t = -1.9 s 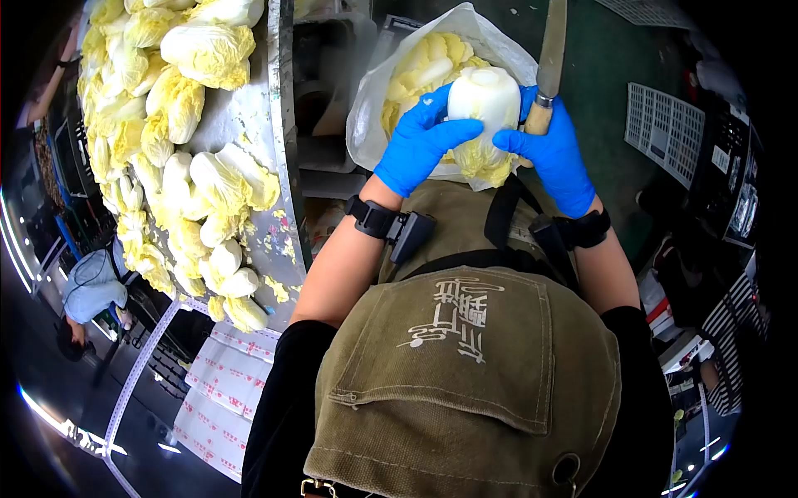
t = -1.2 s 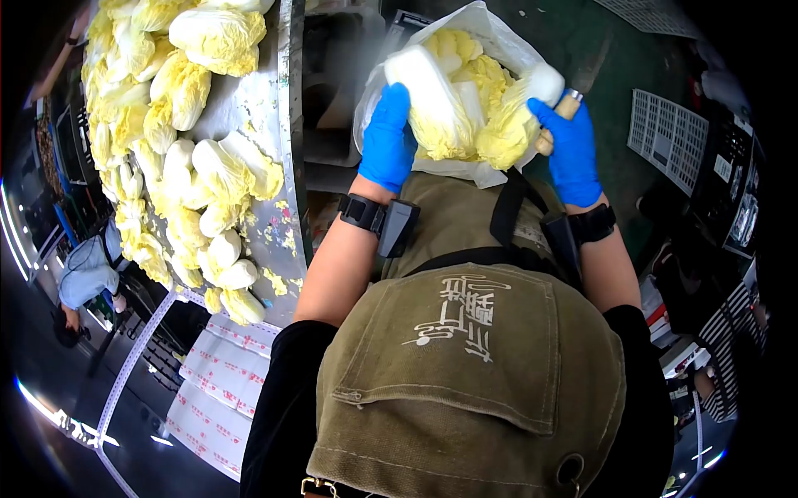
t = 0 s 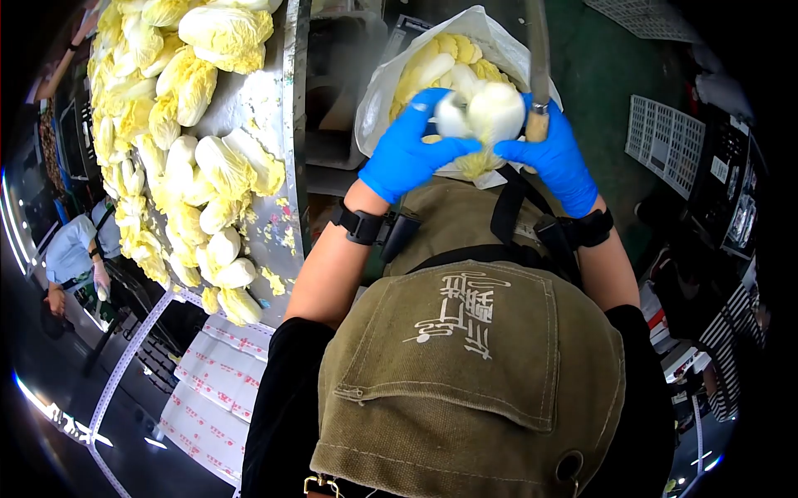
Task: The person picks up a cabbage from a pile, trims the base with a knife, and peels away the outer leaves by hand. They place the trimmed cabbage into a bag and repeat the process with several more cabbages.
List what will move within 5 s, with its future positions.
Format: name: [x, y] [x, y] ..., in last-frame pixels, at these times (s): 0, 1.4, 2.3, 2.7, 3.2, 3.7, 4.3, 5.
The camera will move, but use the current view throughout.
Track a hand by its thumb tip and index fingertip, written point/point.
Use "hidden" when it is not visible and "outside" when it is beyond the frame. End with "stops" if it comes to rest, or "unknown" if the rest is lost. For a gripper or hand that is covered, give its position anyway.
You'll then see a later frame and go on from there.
wooden-handled knife: [539, 77] [554, 68] [554, 67] [531, 75] [517, 72] [515, 112] [472, 76] [520, 67]
napa cabbage: [486, 122] [471, 113] [460, 103] [426, 107] [464, 118] [461, 105] [450, 115] [415, 120]
left hand: [470, 145]/[457, 98] [493, 133]/[478, 94] [480, 111]/[452, 69] [392, 95]/[419, 70] [478, 139]/[470, 88] [484, 124]/[456, 77] [462, 123]/[445, 85] [402, 102]/[408, 69]
right hand: [499, 144]/[511, 98] [512, 98]/[516, 84] [495, 117]/[510, 86] [507, 113]/[519, 96] [478, 154]/[488, 112] [486, 125]/[499, 98] [496, 115]/[502, 98] [514, 101]/[530, 85]

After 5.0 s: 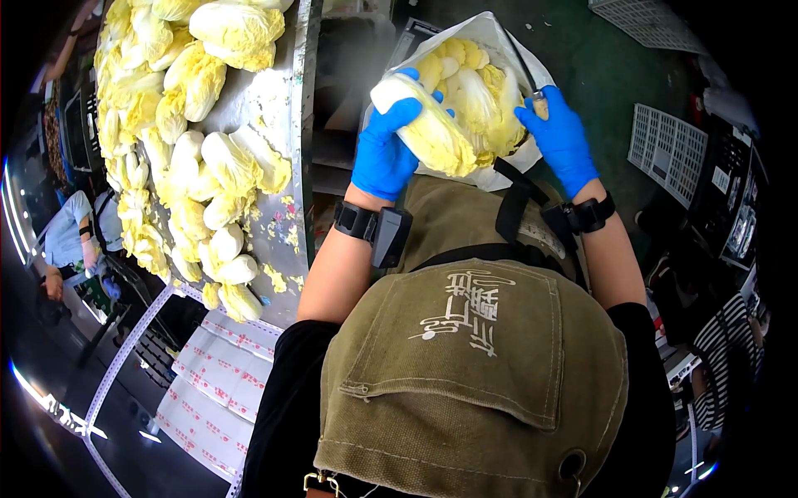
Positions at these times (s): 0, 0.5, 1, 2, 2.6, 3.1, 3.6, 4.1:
wooden-handled knife: [527, 75] [509, 77] [502, 70] [497, 85] [484, 80] [458, 76] [374, 27] [473, 170]
napa cabbage: [424, 124] [464, 127] [434, 139] [257, 168] [97, 29] hidden hidden hidden
napa cabbage: hidden hidden hidden [154, 37] [154, 37] [157, 35] [204, 110] [442, 178]
left hand: [412, 106]/[418, 74] [455, 122]/[456, 87] [457, 140]/[443, 112] [218, 181]/[305, 92] [74, 68]/[85, 51] [155, 19]/[150, 35] [197, 107]/[222, 55] [471, 199]/[473, 136]
right hand: [521, 108]/[537, 93] [483, 134]/[498, 104] [522, 113]/[528, 98] [504, 119]/[518, 100] [480, 111]/[491, 110] [454, 106]/[469, 103] [379, 73]/[395, 54] [518, 194]/[525, 181]

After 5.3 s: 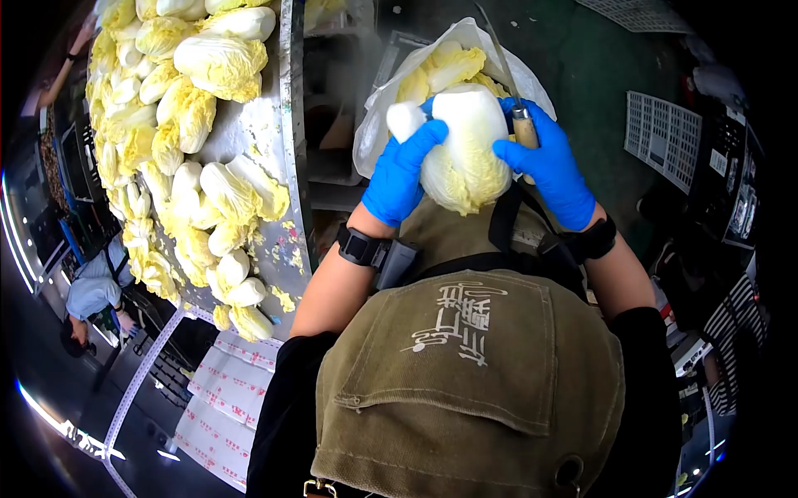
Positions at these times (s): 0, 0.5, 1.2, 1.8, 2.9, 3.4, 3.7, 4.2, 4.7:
wooden-handled knife: [510, 82] [508, 92] [529, 124] [505, 88] [546, 82] [525, 87] [532, 79] [517, 85] [502, 119]
napa cabbage: [466, 147] [471, 156] [427, 141] [460, 132] [509, 119] [470, 127] [449, 141] [469, 135] [458, 132]
left hand: [445, 127]/[452, 100] [468, 154]/[471, 119] [414, 118]/[424, 103] [464, 133]/[456, 103] [468, 118]/[453, 87] [473, 118]/[467, 91] [449, 126]/[458, 109] [454, 132]/[451, 101] [452, 120]/[452, 94]
right hand: [494, 146]/[496, 106] [491, 159]/[491, 122] [503, 130]/[506, 123] [484, 128]/[489, 102] [523, 120]/[524, 108] [496, 136]/[500, 110] [514, 122]/[518, 104] [486, 134]/[492, 97] [469, 149]/[481, 107]

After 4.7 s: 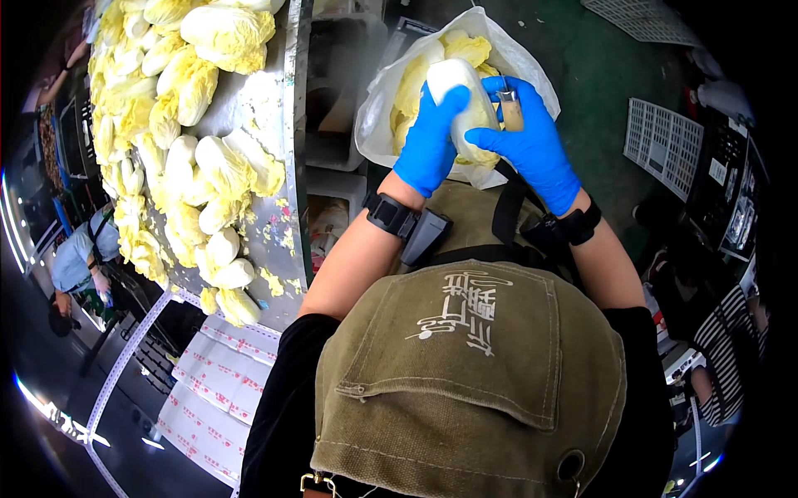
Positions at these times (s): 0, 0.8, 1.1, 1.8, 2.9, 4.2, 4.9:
wooden-handled knife: [509, 100] [496, 80] [502, 89] [493, 83] [527, 104] [487, 82] [511, 83]
napa cabbage: [464, 110] [460, 115] [434, 139] [463, 125] [418, 134] [456, 125] [414, 142]
left hand: [460, 96]/[460, 73] [480, 109]/[459, 78] [448, 124]/[450, 104] [454, 105]/[464, 81] [386, 90]/[435, 93] [454, 109]/[455, 85] [428, 132]/[431, 116]
right hand: [475, 127]/[488, 86] [478, 132]/[487, 101] [503, 144]/[494, 122] [463, 142]/[485, 101] [508, 119]/[515, 103] [477, 130]/[478, 104] [513, 133]/[508, 113]

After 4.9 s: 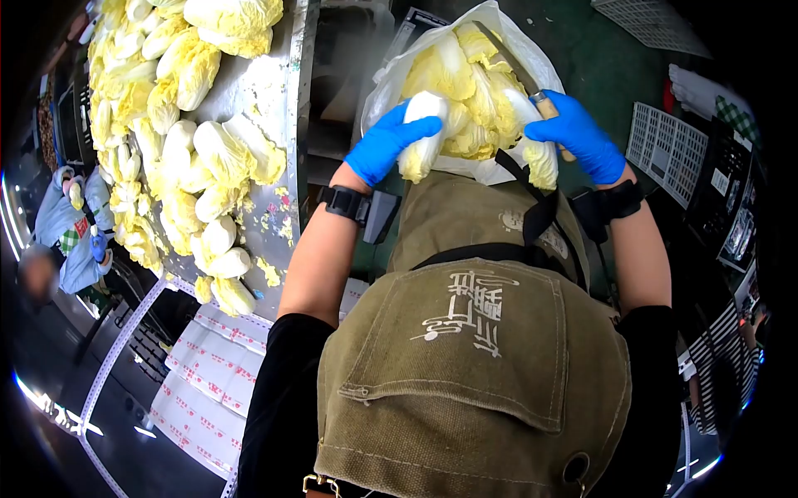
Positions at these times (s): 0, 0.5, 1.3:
wooden-handled knife: [525, 80] [470, 129] [528, 85]
napa cabbage: [423, 134] [446, 140] [457, 135]
left hand: [438, 124]/[440, 108] [474, 150]/[469, 114] [445, 112]/[460, 94]
right hand: [524, 130]/[520, 111] [514, 156]/[520, 142] [513, 141]/[522, 128]

